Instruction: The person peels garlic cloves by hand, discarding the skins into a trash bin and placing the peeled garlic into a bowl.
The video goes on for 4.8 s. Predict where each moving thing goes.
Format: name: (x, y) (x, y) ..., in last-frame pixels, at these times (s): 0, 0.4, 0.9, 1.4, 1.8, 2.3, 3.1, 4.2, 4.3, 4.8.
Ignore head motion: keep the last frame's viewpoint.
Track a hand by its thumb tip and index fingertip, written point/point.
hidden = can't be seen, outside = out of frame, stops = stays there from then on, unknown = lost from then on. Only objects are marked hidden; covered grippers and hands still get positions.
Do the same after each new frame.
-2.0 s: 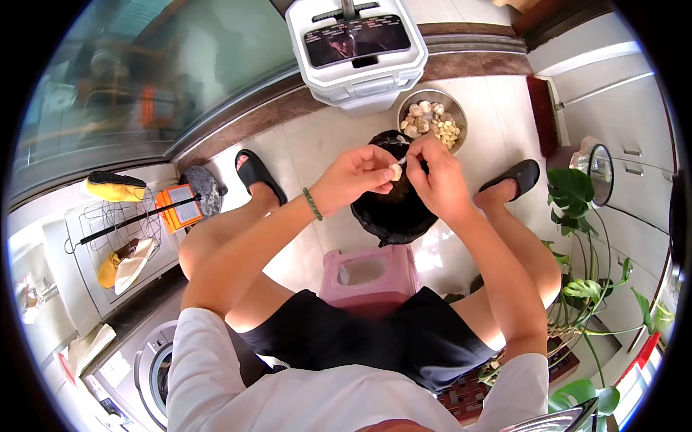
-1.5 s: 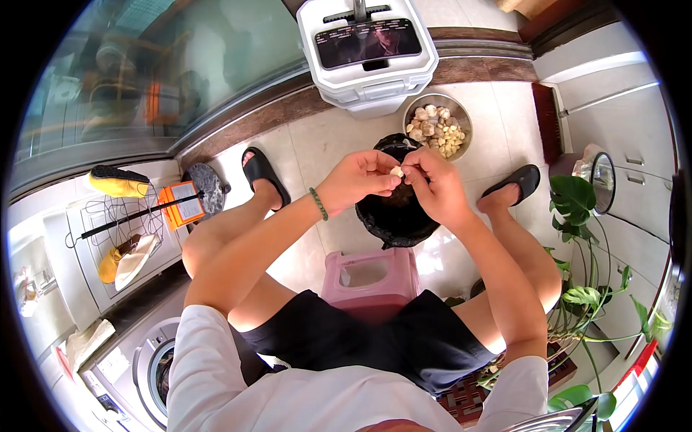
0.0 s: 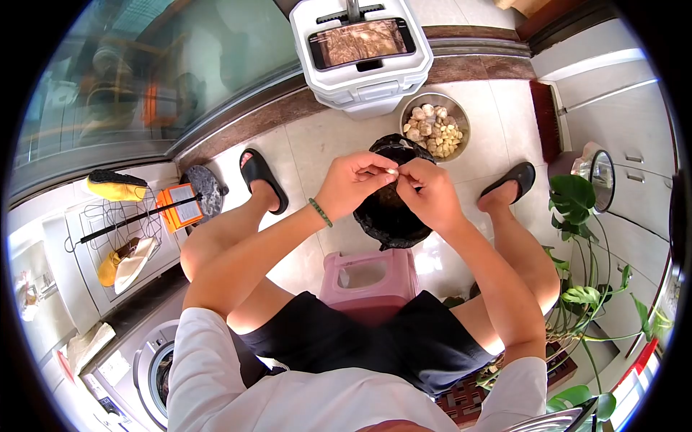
left hand: (389, 179)/(394, 167) (388, 178)/(393, 170) (389, 188)/(395, 179) (379, 162)/(390, 156) (386, 167)/(397, 168) (382, 168)/(391, 176) (384, 165)/(399, 172) (382, 160)/(395, 160) (382, 162)/(392, 163) (391, 170)/(395, 168)
right hand: (403, 180)/(402, 176) (400, 183)/(401, 177) (403, 186)/(406, 184) (406, 177)/(407, 161) (402, 181)/(398, 166) (402, 186)/(386, 171) (404, 180)/(404, 172) (412, 191)/(406, 190) (413, 192)/(405, 190) (406, 181)/(412, 168)

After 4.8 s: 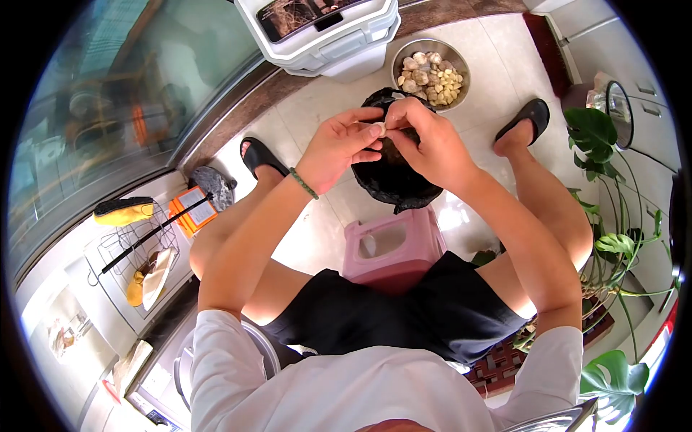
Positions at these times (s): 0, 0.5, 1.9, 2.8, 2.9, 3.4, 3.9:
left hand: (375, 127)/(381, 124) (378, 137)/(382, 127) (362, 113)/(378, 119) (373, 125)/(389, 133) (372, 125)/(391, 134) (379, 130)/(390, 144) (369, 122)/(387, 139)
right hand: (394, 135)/(396, 119) (391, 136)/(381, 120) (396, 149)/(387, 135) (382, 139)/(377, 117) (381, 140)/(375, 114) (376, 148)/(366, 120) (384, 133)/(374, 121)

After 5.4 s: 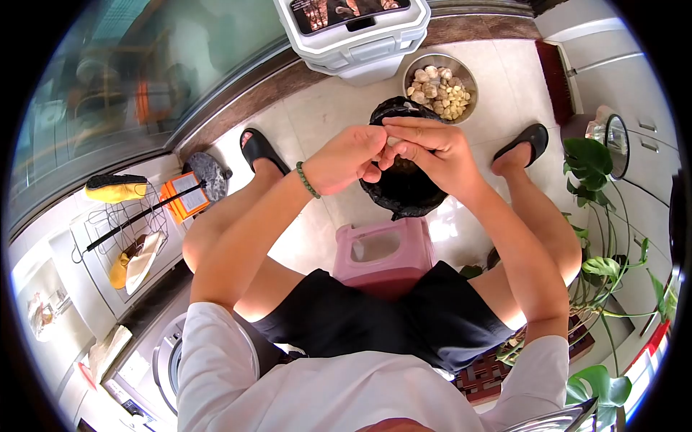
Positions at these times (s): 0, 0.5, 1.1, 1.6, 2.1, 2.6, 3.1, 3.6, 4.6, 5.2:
small pale garlic clove: (393, 140) (406, 139) (404, 141) (391, 141) (457, 115) hidden hidden hidden hidden hidden
garlic bulb: hidden hidden hidden hidden hidden hidden hidden (444, 101) (428, 132) (394, 136)
left hand: (390, 135)/(398, 150) (406, 146)/(416, 152) (404, 145)/(412, 140) (385, 147)/(391, 134) (383, 170)/(390, 143) (382, 170)/(387, 146) (386, 181)/(389, 160) (393, 176)/(399, 152) (405, 139)/(415, 131) (390, 121)/(399, 132)
right hand: (398, 151)/(390, 132) (410, 128)/(398, 126) (418, 127)/(408, 126) (406, 143)/(396, 133) (466, 112)/(456, 109) (463, 117)/(456, 116) (475, 139)/(476, 142) (442, 109)/(441, 102) (427, 150)/(435, 122) (402, 141)/(396, 126)

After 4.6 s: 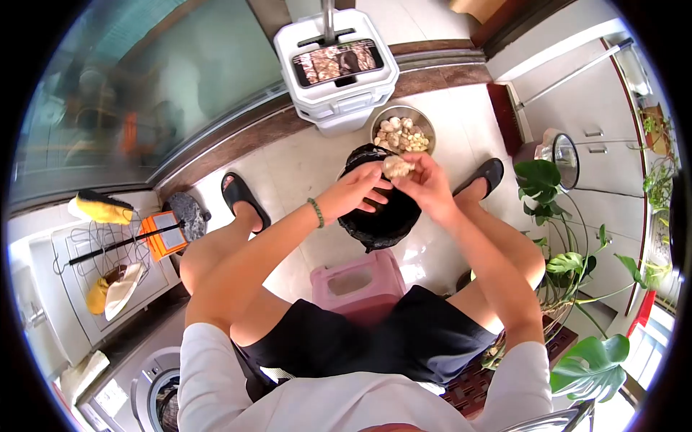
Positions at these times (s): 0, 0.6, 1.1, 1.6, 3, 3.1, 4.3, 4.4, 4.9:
garlic bulb: (396, 166) (369, 172) (364, 186) (357, 181) (360, 181) (362, 183) (363, 187) (358, 188) (351, 177)
left hand: (380, 171)/(386, 167) (365, 160)/(372, 170) (376, 179)/(372, 197) (368, 168)/(365, 187) (361, 159)/(361, 188) (364, 162)/(362, 190) (370, 175)/(367, 181) (367, 176)/(366, 180) (374, 178)/(377, 171)
right hand: (396, 180)/(401, 158) (376, 175)/(371, 164) (375, 192)/(380, 187) (369, 190)/(374, 189) (382, 182)/(379, 175) (378, 180)/(378, 177) (380, 174)/(371, 177) (381, 170)/(372, 174) (382, 169)/(372, 175)

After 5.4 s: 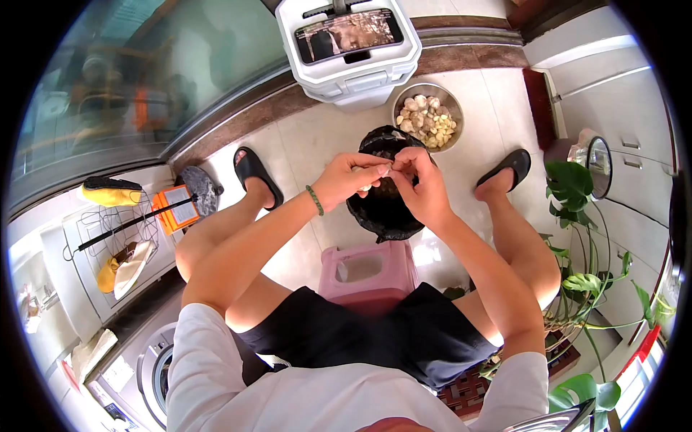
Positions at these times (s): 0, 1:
left hand: (384, 168)/(390, 166) (384, 178)/(390, 180)
right hand: (395, 175)/(400, 161) (395, 181)/(385, 170)

